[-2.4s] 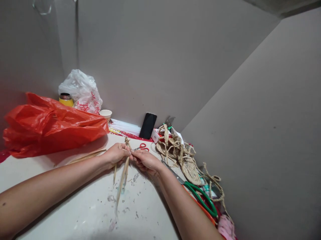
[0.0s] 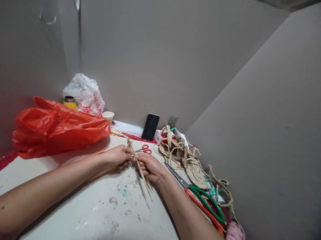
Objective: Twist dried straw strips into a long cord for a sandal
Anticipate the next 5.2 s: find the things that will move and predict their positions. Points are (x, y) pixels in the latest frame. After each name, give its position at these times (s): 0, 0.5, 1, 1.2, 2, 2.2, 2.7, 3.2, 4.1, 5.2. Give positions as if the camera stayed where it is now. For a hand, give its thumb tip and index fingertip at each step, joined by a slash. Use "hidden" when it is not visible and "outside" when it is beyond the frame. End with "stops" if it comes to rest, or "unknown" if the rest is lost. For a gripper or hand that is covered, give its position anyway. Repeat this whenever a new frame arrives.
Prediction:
dried straw strip: (87, 159) (87, 159) (87, 159) (87, 159) (87, 159) (87, 159) (87, 159) (87, 159) (87, 159) (72, 163)
left hand: (136, 159)/(135, 161) (134, 157)/(133, 164) (135, 159)/(130, 163) (134, 160)/(130, 165) (136, 158)/(132, 161) (136, 160)/(132, 163) (130, 164)/(130, 168) (133, 172)/(135, 169) (134, 162)/(131, 168) unknown
right hand: (133, 156)/(135, 161) (133, 158)/(136, 164) (135, 163)/(138, 169) (135, 163)/(137, 170) (135, 151)/(135, 158) (130, 156)/(134, 165) (131, 162)/(134, 166) (129, 161)/(137, 166) (129, 162)/(132, 170) (98, 154)/(93, 153)

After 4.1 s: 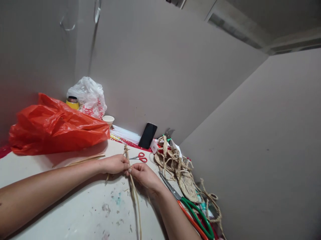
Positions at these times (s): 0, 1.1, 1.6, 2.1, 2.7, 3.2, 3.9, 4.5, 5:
twisted straw cord: (127, 159) hidden (122, 155) (126, 159) (132, 159) (133, 158) (133, 158) (132, 158) (130, 157)
dried straw strip: (86, 160) (70, 163) (124, 179) (127, 213) (109, 203) (114, 207) (111, 213) (109, 214) (103, 210)
right hand: (127, 168)/(129, 177) (95, 156)/(90, 155) (135, 154)/(142, 147) (128, 186)/(134, 184) (129, 177)/(129, 178) (129, 180)/(131, 181) (121, 185)/(126, 187) (127, 179)/(127, 185) (125, 183)/(127, 187)

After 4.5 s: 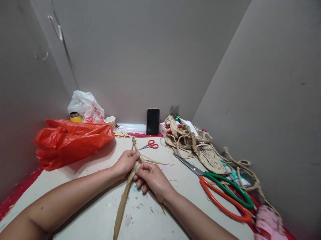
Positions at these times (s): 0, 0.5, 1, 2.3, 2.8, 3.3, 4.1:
twisted straw cord: (136, 149) (135, 149) (134, 150) (134, 152) (129, 151) (132, 151) (135, 150)
dried straw strip: (123, 202) (119, 200) (123, 198) (128, 201) hidden hidden (153, 184)
left hand: (143, 153)/(139, 161) (141, 153)/(138, 161) (140, 154)/(140, 162) (139, 158)/(139, 164) (140, 161)/(140, 165) unknown

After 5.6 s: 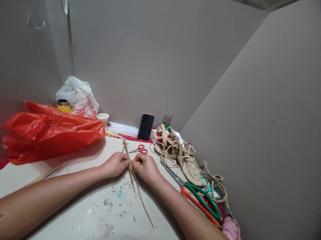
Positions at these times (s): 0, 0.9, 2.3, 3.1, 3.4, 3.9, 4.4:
dried straw strip: (140, 195) (143, 195) (115, 189) (112, 191) (107, 198) (107, 194) (99, 184)
left hand: (131, 162)/(124, 166) (131, 164)/(126, 169) (132, 161)/(127, 166) (125, 166)/(123, 169) (129, 170)/(129, 173) (128, 167)/(128, 168) (134, 166)/(129, 169)
right hand: (134, 162)/(136, 167) (131, 164)/(134, 167) (124, 163)/(124, 166) (129, 164)/(132, 169) (129, 165)/(133, 171) (128, 164)/(131, 168) (129, 162)/(133, 169)

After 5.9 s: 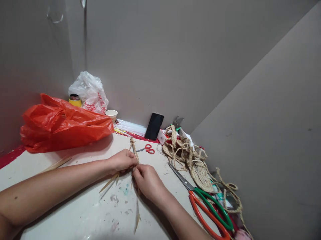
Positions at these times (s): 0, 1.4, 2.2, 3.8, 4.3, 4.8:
dried straw strip: (110, 181) hidden (146, 196) hidden hidden hidden
dried straw strip: (56, 165) (56, 165) (56, 165) (22, 173) (137, 207) (126, 209)
left hand: (140, 163)/(134, 166) (129, 181)/(134, 178) (141, 161)/(137, 168) unknown
right hand: (132, 171)/(137, 183) (136, 164)/(144, 171) (139, 163)/(140, 168) (61, 149)/(63, 154) (126, 174)/(135, 167) unknown

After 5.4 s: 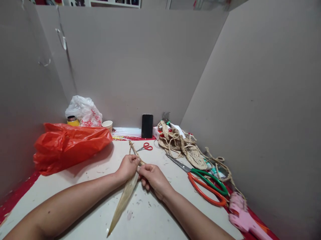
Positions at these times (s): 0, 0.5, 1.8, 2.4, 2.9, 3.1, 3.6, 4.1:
twisted straw cord: (135, 152) (135, 152) (133, 152) (129, 148) (130, 150) (132, 152) (134, 151) (136, 151)
dried straw strip: (124, 199) (122, 199) (126, 196) (155, 189) (150, 183) (152, 184) (156, 183) (157, 181)
dried straw strip: hidden hidden hidden (134, 177) (88, 175) stops
right hand: (137, 169)/(140, 175) (138, 170)/(141, 172) (163, 168)/(165, 173) (127, 153)/(137, 158) (129, 143)/(133, 146) (149, 153)/(154, 155) (142, 162)/(147, 162) (144, 160)/(145, 158)

